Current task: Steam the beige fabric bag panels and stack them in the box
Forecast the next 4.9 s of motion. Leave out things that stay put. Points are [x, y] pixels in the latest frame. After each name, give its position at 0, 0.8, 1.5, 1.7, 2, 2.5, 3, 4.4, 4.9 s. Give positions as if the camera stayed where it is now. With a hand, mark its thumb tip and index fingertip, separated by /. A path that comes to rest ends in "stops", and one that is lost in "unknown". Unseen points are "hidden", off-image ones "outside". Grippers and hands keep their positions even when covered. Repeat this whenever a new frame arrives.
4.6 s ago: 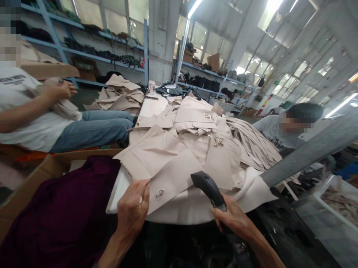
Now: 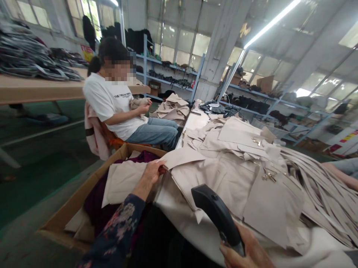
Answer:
black handheld steamer nozzle: [217, 213] outside outside outside [249, 259] [257, 263] outside [203, 193] [192, 189]
beige bag panel with metal clasp: [187, 175] [193, 192] [193, 197] [190, 197] [189, 188] [186, 168] [184, 176] [183, 171] [182, 169]
left hand: [167, 161]/[166, 161] [188, 212]/[183, 221] [190, 223]/[184, 234] [188, 220]/[184, 227] [183, 209]/[183, 208] [182, 167]/[181, 173] [197, 212]/[198, 193] [170, 178]/[166, 182] [170, 182]/[167, 184]
right hand: [226, 246]/[224, 243] outside outside outside outside outside outside [206, 218]/[208, 216] [196, 208]/[197, 206]

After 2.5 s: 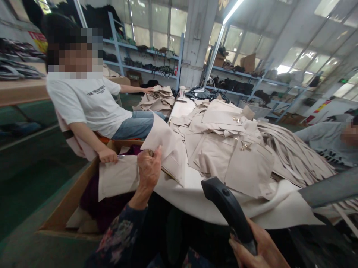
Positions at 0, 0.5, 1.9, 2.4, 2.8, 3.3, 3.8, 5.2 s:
black handheld steamer nozzle: [228, 208] [236, 211] [184, 167] [175, 166] [177, 168] [197, 165] [188, 177] [209, 187]
beige bag panel with metal clasp: [167, 149] [171, 158] [168, 154] [166, 152] [166, 152] [172, 161] [176, 158] hidden
left hand: [162, 148]/[162, 154] [185, 186]/[185, 171] [156, 162]/[153, 166] [156, 165]/[155, 167] [156, 164]/[155, 167] [157, 169]/[154, 163] [153, 161]/[151, 169] unknown
right hand: [231, 238]/[234, 241] [240, 241]/[241, 239] [187, 185]/[189, 183] [178, 179]/[180, 178] [182, 184]/[183, 182] [195, 180]/[198, 180] [192, 196]/[191, 194] [218, 217]/[213, 208]

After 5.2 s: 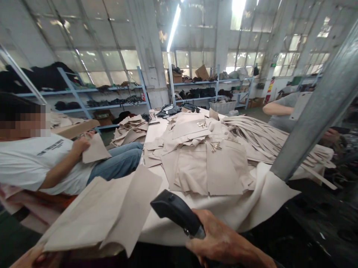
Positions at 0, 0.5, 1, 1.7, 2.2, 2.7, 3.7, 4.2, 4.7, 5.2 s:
black handheld steamer nozzle: [178, 213] [219, 203] [194, 199] [159, 194] [166, 193] [205, 198] [205, 187] [205, 182] [220, 197] [228, 200]
beige bag panel with gold ornament: [210, 168] [210, 168] [206, 175] [171, 239] [172, 239] [167, 230] [159, 216] [158, 215] [150, 211] [148, 164]
right hand: [192, 246]/[187, 237] [228, 231]/[223, 223] unknown

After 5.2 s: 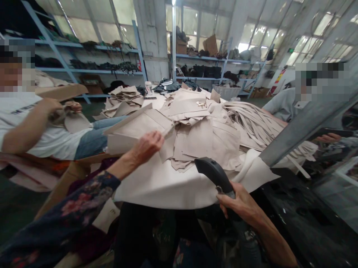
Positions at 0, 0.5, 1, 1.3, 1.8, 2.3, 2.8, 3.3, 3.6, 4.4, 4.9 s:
black handheld steamer nozzle: [215, 176] [206, 184] [188, 169] [190, 169] [185, 176] [200, 171] [209, 165] [208, 162] [208, 172] [186, 170] [169, 152]
beige bag panel with gold ornament: [140, 134] [153, 165] [148, 165] [148, 165] [147, 167] [149, 167] [149, 167] [149, 166] [149, 168] [146, 182] [144, 192]
left hand: [156, 143]/[160, 143] [172, 186]/[171, 180] [171, 187]/[172, 177] [172, 187]/[176, 177] [172, 186]/[173, 178] [172, 186]/[174, 178] [172, 186]/[174, 178] [172, 185]/[173, 179] [167, 190]/[166, 189] [151, 146]/[150, 151] [143, 153]/[149, 153]
right hand: [216, 194]/[220, 194] [209, 205]/[210, 203] [191, 186]/[193, 183] [194, 189]/[195, 186] [190, 194]/[191, 190] [202, 191]/[203, 188] [208, 181]/[210, 180] [208, 178]/[210, 178] [210, 189]/[212, 189] [190, 187]/[189, 184] [171, 169]/[172, 166]

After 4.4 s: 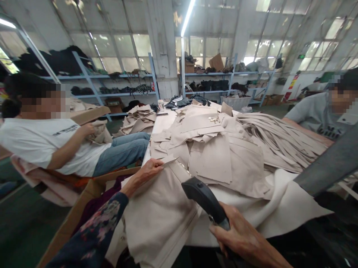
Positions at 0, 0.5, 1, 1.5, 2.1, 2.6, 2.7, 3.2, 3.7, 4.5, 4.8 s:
black handheld steamer nozzle: [205, 201] [184, 179] [213, 194] [240, 214] [203, 194] [201, 169] [205, 172] [215, 191] [191, 197] [183, 194] [192, 182]
beige bag panel with gold ornament: [159, 212] [158, 228] [142, 151] [155, 188] [158, 196] [155, 193] [155, 194] [157, 191] [154, 192] stops
left hand: [164, 168]/[163, 173] [156, 179]/[162, 177] [119, 123]/[128, 115] [178, 201]/[183, 203] [169, 183]/[171, 183] [170, 184]/[171, 184] [171, 185]/[172, 184] [177, 198]/[181, 200] [178, 207]/[180, 201] [176, 212]/[180, 203] [177, 206]/[179, 209]
right hand: [212, 228]/[210, 221] [188, 201]/[189, 197] [217, 221]/[222, 223] [244, 250]/[248, 251] [207, 215]/[208, 210] [202, 185]/[205, 185] [206, 190]/[209, 190] [218, 214]/[221, 214] [198, 218]/[199, 214] [189, 211]/[189, 206] [195, 199]/[197, 197]

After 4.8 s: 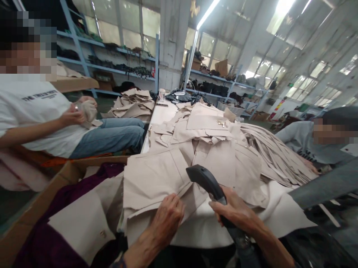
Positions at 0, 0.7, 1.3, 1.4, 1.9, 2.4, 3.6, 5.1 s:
black handheld steamer nozzle: [208, 185] [218, 193] [201, 212] [215, 210] [235, 231] outside [250, 231] [230, 199]
beige bag panel with gold ornament: [157, 190] [163, 193] outside outside outside hidden [165, 201] [161, 202]
left hand: [184, 206]/[183, 209] [165, 155]/[162, 159] [175, 220]/[178, 211] [172, 233]/[174, 218] [166, 247]/[165, 230] unknown
right hand: [212, 203]/[213, 201] [225, 216]/[223, 213] [212, 247]/[209, 237] [223, 252]/[222, 243] outside outside [257, 266]/[260, 265] [233, 222]/[236, 221]

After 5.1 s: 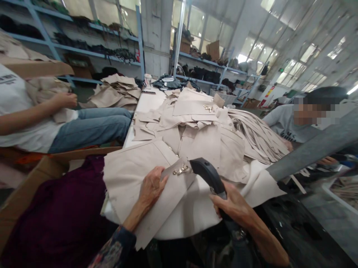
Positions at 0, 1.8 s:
black handheld steamer nozzle: [210, 176] [177, 237]
beige bag panel with gold ornament: [145, 186] outside
left hand: [166, 175]/[166, 172] [145, 195]/[149, 204]
right hand: [211, 196]/[214, 195] outside

